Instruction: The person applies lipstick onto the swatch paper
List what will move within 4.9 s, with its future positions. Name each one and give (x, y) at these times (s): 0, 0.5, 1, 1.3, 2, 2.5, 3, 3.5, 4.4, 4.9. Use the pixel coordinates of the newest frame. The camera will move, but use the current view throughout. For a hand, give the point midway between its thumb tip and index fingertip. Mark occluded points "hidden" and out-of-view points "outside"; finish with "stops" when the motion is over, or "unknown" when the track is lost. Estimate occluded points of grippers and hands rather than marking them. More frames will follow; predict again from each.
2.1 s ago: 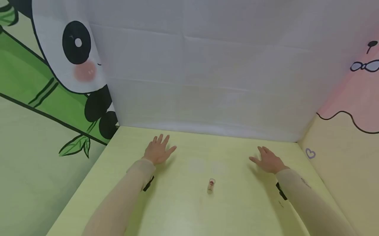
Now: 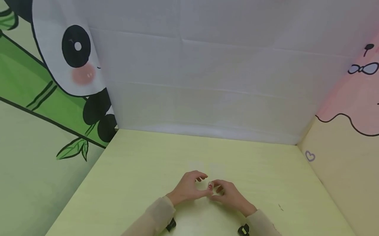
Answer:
clear lipstick cap: (210, 187) (212, 186) (212, 185) (213, 184) (212, 182) (211, 180) (208, 179) (205, 183) (204, 178) (204, 179)

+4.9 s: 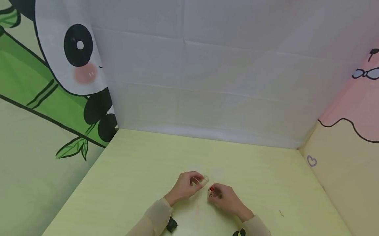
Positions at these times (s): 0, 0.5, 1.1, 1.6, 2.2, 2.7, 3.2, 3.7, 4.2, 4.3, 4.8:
red lipstick in a gold tube: (211, 193) (210, 193) (211, 191) (213, 187) (213, 185) (212, 182) (209, 182) (210, 184) stops
right hand: (203, 195) (202, 195) (204, 194) (205, 190) (206, 187) (204, 184) (204, 184) (205, 185) stops

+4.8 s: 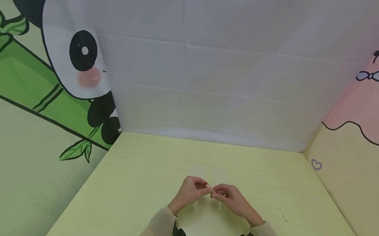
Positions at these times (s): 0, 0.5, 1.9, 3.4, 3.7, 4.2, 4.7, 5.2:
red lipstick in a gold tube: (211, 191) (212, 190) (210, 189) (212, 190) (212, 190) (212, 191) (212, 191) (216, 185)

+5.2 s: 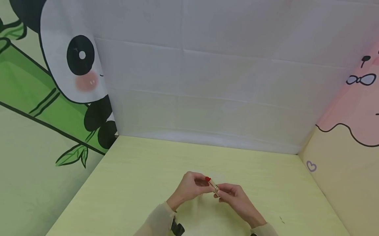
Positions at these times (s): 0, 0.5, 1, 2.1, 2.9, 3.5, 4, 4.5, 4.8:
red lipstick in a gold tube: (214, 187) (218, 182) (223, 180) (227, 179) stops
left hand: (207, 186) (202, 174) (204, 175) (209, 179) stops
right hand: (210, 189) (215, 186) (220, 183) (224, 180) (223, 179) (222, 179) (221, 177) stops

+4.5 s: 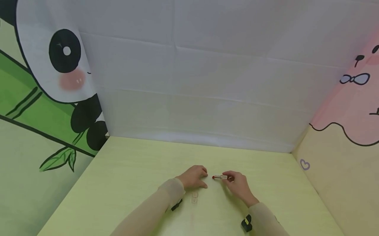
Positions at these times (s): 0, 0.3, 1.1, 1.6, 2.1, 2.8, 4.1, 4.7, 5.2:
red lipstick in a gold tube: (221, 177) (220, 178) (221, 178) (222, 180) (221, 183) (223, 182) (222, 181) (217, 179) (213, 176)
left hand: (202, 181) (202, 180) (202, 180) (203, 180) (203, 180) (203, 180) (203, 177) (196, 178) (192, 176)
right hand: (217, 176) (215, 176) (215, 177) (216, 179) (216, 182) (218, 180) (217, 179) (211, 178) (207, 175)

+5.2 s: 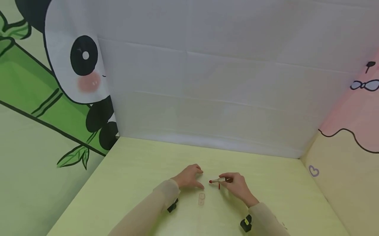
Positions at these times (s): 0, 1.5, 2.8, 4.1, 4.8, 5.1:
red lipstick in a gold tube: (220, 180) (208, 177) (206, 175) (205, 178) (207, 181) (207, 181)
left hand: (198, 179) (188, 179) stops
right hand: (214, 179) (203, 175) (200, 174) (199, 177) (200, 179) (201, 180)

